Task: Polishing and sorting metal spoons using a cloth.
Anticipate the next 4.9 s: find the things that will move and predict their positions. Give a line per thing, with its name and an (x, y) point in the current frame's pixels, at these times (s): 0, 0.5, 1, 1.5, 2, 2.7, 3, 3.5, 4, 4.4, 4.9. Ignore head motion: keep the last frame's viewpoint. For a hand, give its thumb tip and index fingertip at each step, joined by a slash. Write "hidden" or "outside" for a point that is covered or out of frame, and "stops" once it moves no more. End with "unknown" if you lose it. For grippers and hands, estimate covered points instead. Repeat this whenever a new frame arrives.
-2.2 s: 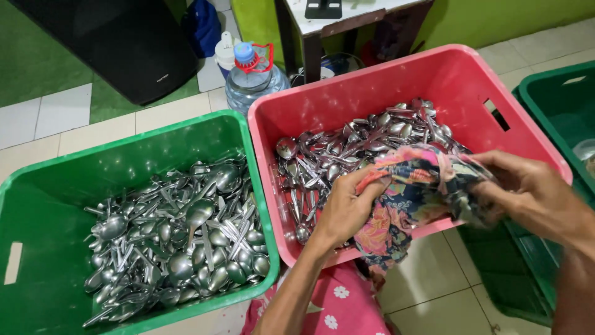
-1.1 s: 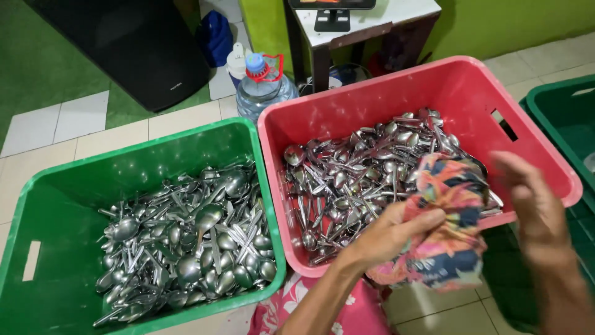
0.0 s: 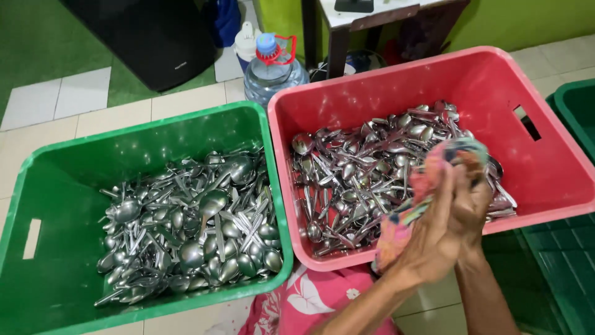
floral cloth: (430, 181) (407, 216) (411, 203) (410, 208) (408, 213) (395, 231) (396, 231) (399, 232) (403, 220) (403, 217) (411, 221)
large round metal serving spoon: (302, 143) (302, 143) (302, 143) (304, 148) (366, 121) (390, 180) (395, 180) (399, 173) (392, 162) (410, 167) (424, 169)
left hand: (452, 204)/(436, 160) (336, 160)/(336, 161) (318, 157)/(313, 162) (321, 158)/(315, 163) (349, 139)/(346, 133) (374, 189)/(375, 195) (378, 195)/(378, 202) (378, 193)/(380, 200) (370, 189)/(375, 198) (384, 193)/(388, 207) (396, 198)/(398, 212)
right hand: (451, 172)/(447, 160) (437, 169)/(428, 161) (431, 164)/(426, 162) (430, 167)/(426, 165) (428, 166)/(427, 169) (388, 179)/(396, 167) (399, 173)/(414, 155) (401, 172)/(411, 157) (426, 163)/(436, 156) (438, 158)/(423, 159) (427, 156)/(397, 163)

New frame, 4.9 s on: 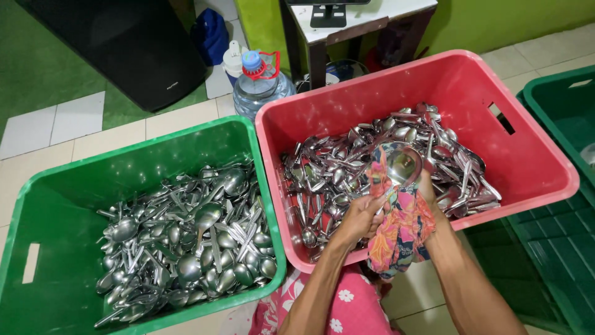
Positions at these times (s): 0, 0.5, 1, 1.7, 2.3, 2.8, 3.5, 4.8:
floral cloth: (400, 219) (395, 214) (401, 192) (396, 207) (399, 203) (389, 221) (383, 216) (381, 243)
large round metal serving spoon: (402, 167) (386, 142) (408, 141) (414, 144) (413, 141) (370, 151) (353, 140) (344, 141)
left hand: (384, 198)/(387, 211) (381, 178)/(386, 189) (421, 234)/(395, 199) (402, 257)/(386, 247) (410, 259)/(415, 229) (382, 139)/(390, 135) (355, 111)/(362, 128) (340, 113)/(352, 125)
right hand: (409, 156)/(381, 165) (409, 153)/(377, 169) (414, 147)/(397, 161) (420, 147)/(400, 154) (418, 144)/(399, 154) (382, 162)/(368, 178) (369, 174)/(360, 184) (355, 188)/(364, 169)

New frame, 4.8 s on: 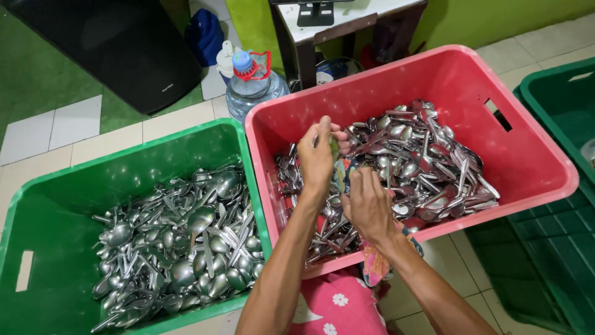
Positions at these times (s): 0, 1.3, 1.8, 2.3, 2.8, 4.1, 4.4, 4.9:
floral cloth: (374, 251) (373, 261) (372, 243) (367, 241) (368, 243) (378, 224) (381, 240) (370, 233)
large round metal serving spoon: (332, 147) (350, 162) (337, 147) (305, 129) (329, 121) (361, 173) (364, 170) (314, 138)
left hand: (325, 119)/(339, 129) (360, 155)/(353, 148) (326, 136)/(329, 141) (290, 117)/(293, 122) (338, 155)/(350, 155) (347, 201)/(355, 205) (357, 196)/(354, 207) (300, 113)/(314, 116)
right hand: (346, 195)/(354, 175) (344, 191)/(354, 166) (342, 188)/(355, 174) (340, 193)/(350, 181) (353, 186)/(353, 171) (390, 168)/(389, 162) (359, 182)/(366, 175) (344, 205)/(344, 189)

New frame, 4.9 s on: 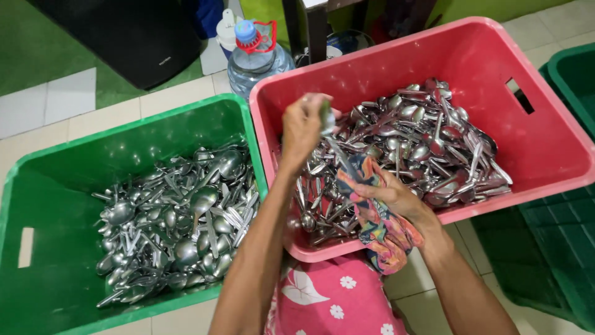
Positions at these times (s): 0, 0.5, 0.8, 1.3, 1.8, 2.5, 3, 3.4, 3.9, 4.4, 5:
floral cloth: (381, 219) (388, 223) (386, 224) (391, 215) (393, 211) (386, 223) (385, 225) (384, 226) (392, 203) (392, 202) (388, 206)
large round metal serving spoon: (325, 121) (248, 153) (205, 172) stops
metal tongs: hidden hidden hidden hidden hidden (321, 126) (369, 113) (369, 145) (350, 125) (364, 128) (384, 142)
left hand: (316, 93)/(329, 97) (245, 144)/(215, 129) (288, 155)/(276, 146) (302, 133)/(303, 134) (302, 136)/(301, 137) (318, 138)/(312, 133) (356, 133)/(354, 123) (356, 169)/(356, 162) (351, 159)/(342, 151) (358, 164)/(348, 156) (367, 176)/(362, 162)
right hand: (357, 189)/(356, 174) (382, 162)/(386, 165) (384, 171)/(391, 167) (395, 182)/(399, 183) (396, 188)/(401, 186) (389, 183)/(399, 176) (387, 183)/(402, 174) (386, 184)/(400, 177) (419, 161)/(408, 165) (422, 153)/(403, 152) (424, 168)/(406, 159)

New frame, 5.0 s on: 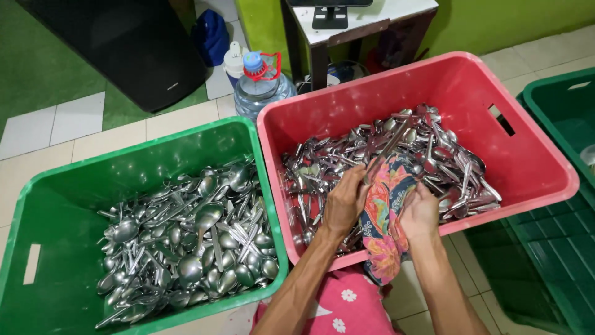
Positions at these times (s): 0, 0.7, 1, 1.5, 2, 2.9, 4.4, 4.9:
floral cloth: (387, 216) (386, 224) (391, 216) (394, 218) (387, 217) (390, 227) (396, 221) (396, 197)
metal tongs: (383, 153) (390, 160) (376, 194) (371, 202) (385, 162) (406, 152) (418, 159) (432, 157)
left hand: (368, 185)/(364, 172) (375, 199)/(377, 186) (374, 220)/(368, 214) (356, 244)/(351, 239) (368, 206)/(369, 191) (390, 200)/(384, 185) (395, 215)/(394, 203) (418, 245)/(391, 214)
right hand: (420, 179)/(403, 171) (396, 172)/(384, 170) (402, 167)/(391, 166) (415, 158)/(400, 157) (401, 159)/(382, 166) (399, 169)/(388, 170) (409, 169)/(401, 179) (415, 168)/(408, 173)

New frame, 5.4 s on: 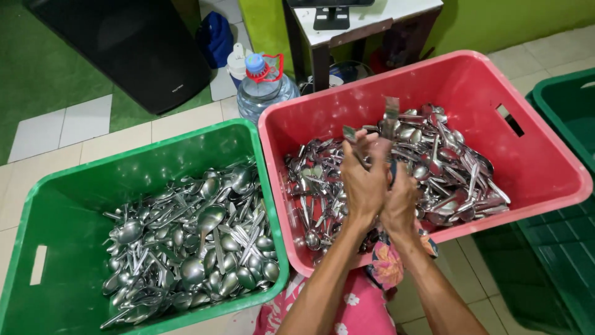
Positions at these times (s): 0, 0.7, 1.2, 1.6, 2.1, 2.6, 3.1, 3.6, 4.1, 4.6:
floral cloth: (390, 253) (385, 250) (387, 252) (398, 246) (393, 241) (378, 245) (375, 245) (379, 249) (381, 253) (384, 235)
metal tongs: (377, 140) (353, 145) (360, 133) (363, 143) (347, 125) (321, 149) (314, 151) (331, 144) (353, 147) (360, 180)
left hand: (393, 151)/(362, 132) (306, 131)/(324, 141) (338, 122)/(339, 139) (332, 113)/(335, 138) (352, 107)/(356, 129) (315, 119)/(333, 125) (300, 131)/(311, 127) (323, 147)/(312, 127) (348, 172)/(328, 147) (347, 200)/(345, 181)
right hand: (376, 172)/(385, 168) (360, 185)/(358, 185) (375, 177)/(382, 168) (342, 213)/(348, 178) (343, 200)/(351, 177) (352, 182)/(347, 188) (350, 187)/(357, 189) (356, 186)/(352, 196) (368, 175)/(359, 184) (394, 157)/(392, 171)

